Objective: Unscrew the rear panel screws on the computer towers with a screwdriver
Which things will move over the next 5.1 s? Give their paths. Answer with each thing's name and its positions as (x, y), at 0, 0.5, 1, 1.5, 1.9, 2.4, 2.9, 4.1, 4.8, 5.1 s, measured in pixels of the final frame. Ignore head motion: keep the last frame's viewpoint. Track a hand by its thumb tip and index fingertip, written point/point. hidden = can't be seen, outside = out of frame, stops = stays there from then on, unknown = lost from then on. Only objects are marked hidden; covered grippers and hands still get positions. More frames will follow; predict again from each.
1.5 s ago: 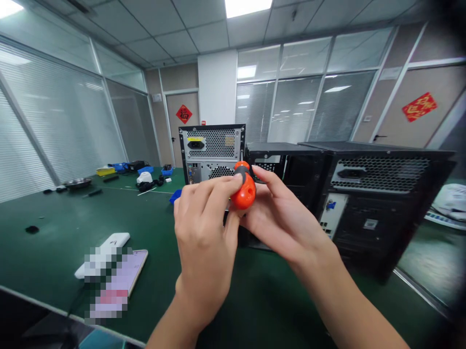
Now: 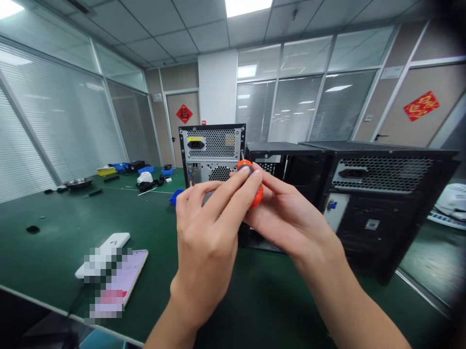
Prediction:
left hand: (241, 204)/(265, 177) (264, 200)/(237, 176) (271, 198)/(233, 187) (274, 199)/(231, 187) (276, 198)/(231, 187) (265, 195)/(233, 188) (267, 197)/(242, 189) (246, 207)/(266, 187) (252, 215)/(276, 197) (247, 215)/(276, 195)
right hand: (250, 163)/(242, 171) (251, 160)/(242, 172) (252, 164)/(237, 169) (249, 169)/(236, 171) (248, 175)/(235, 170) (245, 185)/(234, 166) (253, 179)/(234, 169) (257, 170)/(244, 178) (251, 165)/(243, 171) (250, 168)/(244, 174)

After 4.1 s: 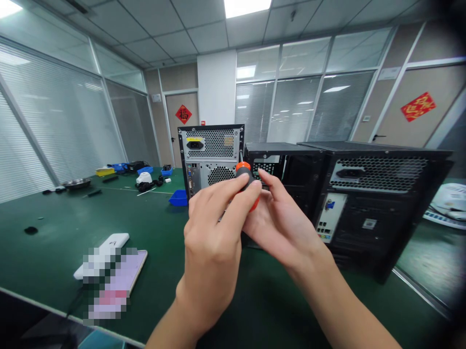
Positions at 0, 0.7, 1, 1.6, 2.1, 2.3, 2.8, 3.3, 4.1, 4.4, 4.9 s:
left hand: (244, 206)/(263, 187) (250, 214)/(274, 196) (245, 214)/(273, 195) (254, 211)/(255, 182) (271, 202)/(229, 182) (269, 201)/(223, 185) (274, 200)/(228, 199) (266, 198)/(234, 197) (255, 201)/(240, 193) (246, 203)/(241, 192) (240, 207)/(248, 189)
right hand: (255, 170)/(242, 178) (249, 165)/(241, 171) (249, 167)/(242, 174) (247, 167)/(239, 177) (249, 167)/(237, 173) (248, 171)/(236, 174) (244, 174)/(233, 170) (246, 176)/(232, 170) (254, 173)/(246, 187) (252, 170)/(238, 185) (250, 168)/(238, 180)

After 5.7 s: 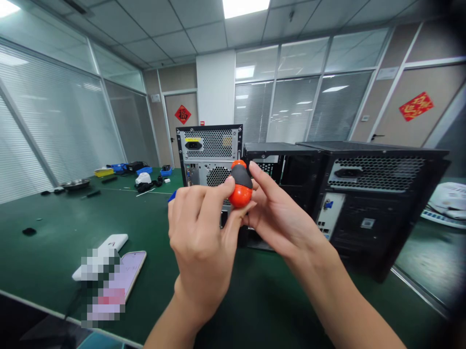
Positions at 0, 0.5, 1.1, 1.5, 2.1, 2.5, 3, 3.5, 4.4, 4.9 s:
left hand: (239, 203)/(234, 185) (235, 202)/(245, 183) (232, 203)/(249, 180) (242, 206)/(229, 180) (260, 197)/(225, 178) (261, 197)/(232, 179) (257, 195)/(235, 182) (236, 195)/(239, 170) (240, 199)/(254, 175) (235, 199)/(247, 171)
right hand: (246, 161)/(236, 186) (240, 164)/(232, 185) (245, 169)/(234, 173) (244, 166)/(234, 176) (243, 170)/(231, 173) (242, 174)/(226, 172) (244, 178)/(229, 173) (252, 178)/(232, 175) (255, 163)/(238, 174) (256, 160)/(237, 177)

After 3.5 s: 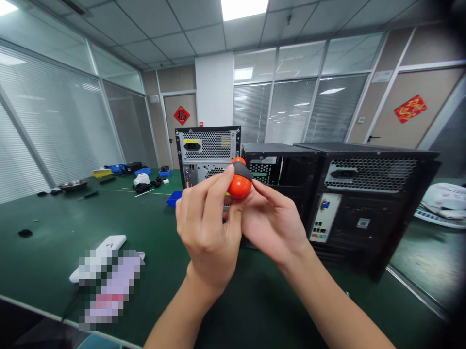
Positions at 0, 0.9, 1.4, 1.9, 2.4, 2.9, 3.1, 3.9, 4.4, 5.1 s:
left hand: (234, 195)/(237, 171) (238, 199)/(251, 176) (233, 199)/(244, 172) (239, 201)/(254, 176) (251, 201)/(229, 180) (266, 200)/(231, 191) (254, 197)/(230, 192) (243, 199)/(233, 191) (234, 202)/(235, 183) (232, 200)/(245, 180)
right hand: (250, 179)/(230, 176) (252, 165)/(236, 175) (253, 162)/(235, 178) (250, 165)/(235, 174) (250, 169)/(233, 175) (246, 175)/(229, 175) (244, 176)/(227, 172) (249, 180)/(228, 176) (250, 193)/(239, 185) (253, 162)/(236, 184)

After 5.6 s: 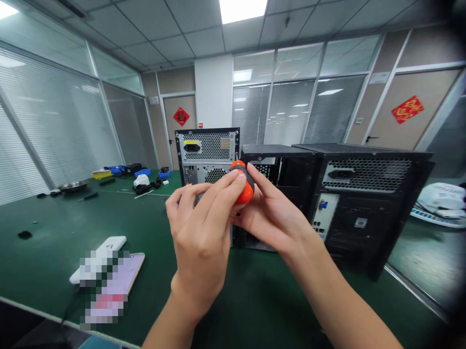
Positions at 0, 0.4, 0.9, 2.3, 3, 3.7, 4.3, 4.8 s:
orange and black screwdriver: (243, 180) (242, 179) (241, 178) (231, 179) (232, 178) (232, 177) (233, 179) (238, 180)
left hand: (229, 202)/(247, 182) (231, 202)/(248, 177) (232, 205)/(251, 176) (247, 191)/(221, 189) (241, 192)/(222, 183) (222, 194)/(224, 174) (222, 196)/(233, 173) (225, 198)/(241, 177)
right hand: (246, 163)/(232, 178) (245, 165)/(231, 174) (245, 168)/(235, 176) (233, 183)/(224, 173) (238, 180)/(224, 174) (247, 186)/(240, 184) (243, 165)/(227, 182) (241, 164)/(228, 179)

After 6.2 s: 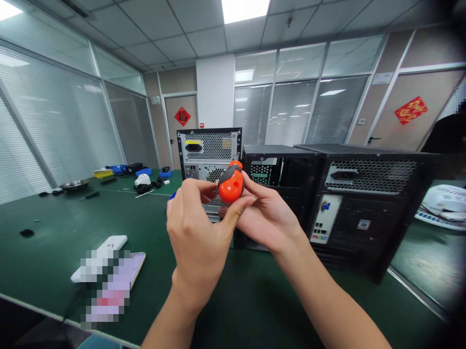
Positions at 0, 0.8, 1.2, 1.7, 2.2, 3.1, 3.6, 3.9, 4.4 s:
left hand: (248, 195)/(215, 191) (241, 192)/(218, 194) (240, 193)/(219, 193) (236, 194)/(220, 187) (234, 197)/(222, 182) (226, 201)/(241, 178) (223, 204)/(241, 180) (224, 205)/(245, 182) (219, 206)/(242, 183)
right hand: (237, 172)/(228, 178) (234, 179)/(230, 175) (233, 178)/(226, 173) (240, 185)/(229, 182) (242, 189)/(233, 186) (245, 170)/(232, 183) (243, 165)/(227, 182) (238, 166)/(228, 179) (236, 167)/(229, 176)

